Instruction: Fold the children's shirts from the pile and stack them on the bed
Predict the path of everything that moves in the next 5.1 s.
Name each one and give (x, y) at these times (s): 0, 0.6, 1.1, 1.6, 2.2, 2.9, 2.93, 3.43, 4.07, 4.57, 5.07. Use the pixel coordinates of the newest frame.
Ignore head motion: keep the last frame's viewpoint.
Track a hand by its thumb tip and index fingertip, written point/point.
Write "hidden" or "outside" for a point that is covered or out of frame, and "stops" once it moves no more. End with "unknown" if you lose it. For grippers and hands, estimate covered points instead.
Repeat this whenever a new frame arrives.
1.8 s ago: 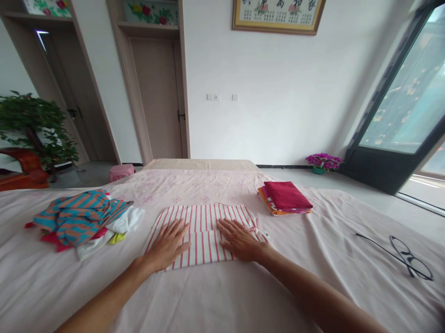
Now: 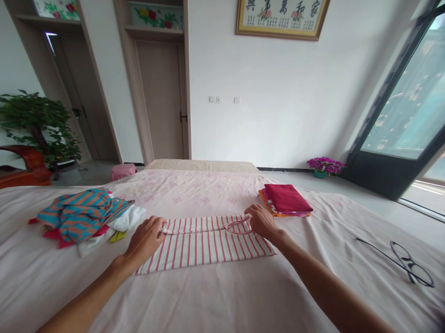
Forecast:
left hand: (159, 232)/(166, 226) (161, 236)/(160, 236) (159, 246)/(162, 238) (183, 256)/(193, 243) (180, 245)/(186, 239) (160, 236)/(166, 236) (160, 236)/(166, 237) (199, 228)/(198, 219) (163, 235)/(161, 224) (163, 236)/(152, 235) (166, 233)/(159, 239)
right hand: (254, 218)/(246, 215) (246, 233)/(247, 230) (249, 236)/(251, 235) (236, 251)/(234, 246) (243, 233)/(243, 239) (233, 232)/(229, 234) (234, 232)/(229, 233) (212, 225)/(214, 214) (239, 222)/(241, 212) (208, 247)/(208, 227) (209, 247)/(209, 228)

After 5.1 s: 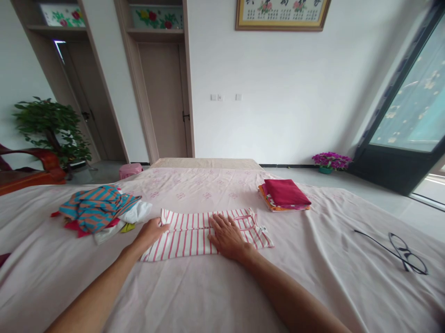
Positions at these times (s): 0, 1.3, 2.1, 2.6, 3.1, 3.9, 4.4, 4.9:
white shirt with red stripes: (207, 233) (228, 231) (225, 233) (212, 235) (204, 232) (226, 237) (235, 234) (232, 236)
left hand: (171, 225)/(164, 229) (212, 219)/(216, 213) (205, 224)/(201, 215) (195, 224)/(195, 220) (188, 221)/(190, 214) (228, 213)/(222, 200) (231, 226)/(226, 213) (244, 252)/(238, 229)

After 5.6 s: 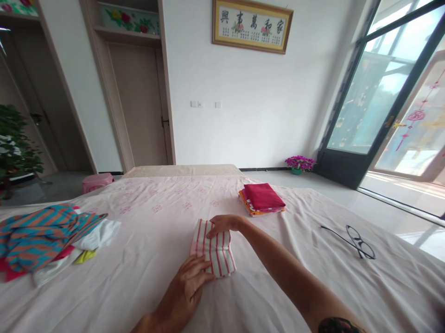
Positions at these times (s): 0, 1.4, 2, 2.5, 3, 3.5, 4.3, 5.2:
white shirt with red stripes: (213, 248) (264, 194) stops
teal and orange striped shirt: (40, 236) (40, 236) (40, 236) (40, 236) (40, 228) (94, 232) (169, 237) (203, 250)
left hand: (197, 282)/(215, 278) (187, 259)/(195, 258) (185, 261)/(197, 259) (168, 252)/(180, 242) (68, 231)/(71, 223) unknown
right hand: (208, 240)/(208, 238) (271, 185)/(275, 184) (247, 190)/(253, 185) (206, 229)/(206, 220) (204, 233)/(203, 224) (207, 229)/(205, 222) (202, 236)/(197, 232) (219, 211)/(214, 209)

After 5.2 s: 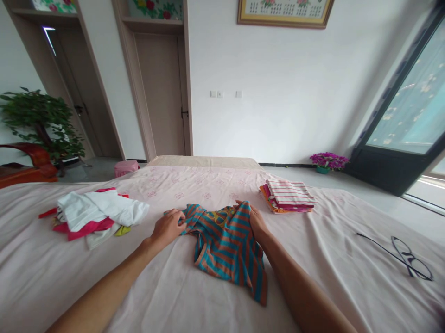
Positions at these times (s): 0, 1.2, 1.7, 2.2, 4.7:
teal and orange striped shirt: (224, 240) (225, 231) (228, 230) (197, 238) (197, 227)
left hand: (185, 222)/(183, 218) (205, 241)/(210, 238) (174, 212)/(177, 209) (145, 237)/(146, 226) unknown
right hand: (244, 205)/(237, 203) (260, 199)/(260, 197) (264, 188)/(263, 190) (237, 214)/(232, 211) (256, 227)/(248, 230)

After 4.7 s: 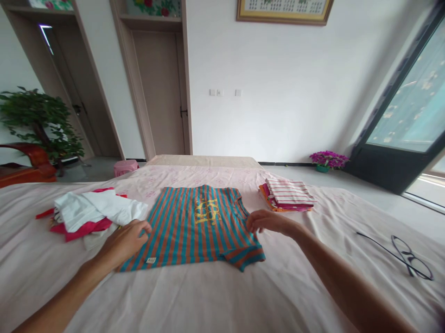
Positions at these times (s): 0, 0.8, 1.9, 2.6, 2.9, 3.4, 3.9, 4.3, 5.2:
teal and orange striped shirt: (195, 227) (197, 224) (195, 222) (193, 224) (191, 236) (191, 219) (195, 223) (198, 235) (194, 235)
right hand: (254, 227)/(246, 229) (254, 228)/(250, 214) (251, 242)/(247, 228) (245, 237)/(243, 222) (265, 261)/(252, 246) (249, 213)/(247, 204) (259, 238)/(251, 227) (253, 231)/(246, 224) (229, 219)/(231, 212)

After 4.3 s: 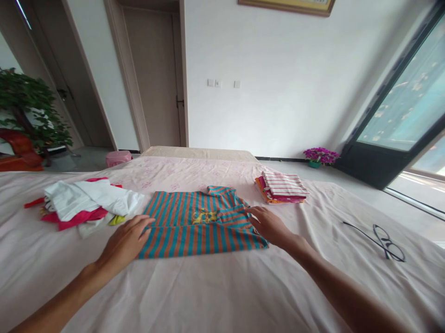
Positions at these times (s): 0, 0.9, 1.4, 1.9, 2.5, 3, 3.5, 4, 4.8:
teal and orange striped shirt: (196, 223) (193, 223) (197, 223) (196, 226) (196, 227) (195, 225) (195, 230) stops
left hand: (151, 230)/(156, 222) (175, 241)/(179, 221) (168, 240)/(170, 223) (157, 207)/(162, 201) (161, 195)/(156, 187) (155, 196)/(157, 194) (145, 220)/(148, 217) (146, 218)/(149, 216) (138, 221)/(142, 218)
right hand: (250, 219)/(243, 213) (227, 209)/(228, 202) (242, 202)/(241, 201) (229, 189)/(228, 186) (230, 204)/(222, 192) (238, 203)/(233, 204) (254, 223)/(243, 218) (238, 208)/(238, 212) (239, 213)/(237, 212)

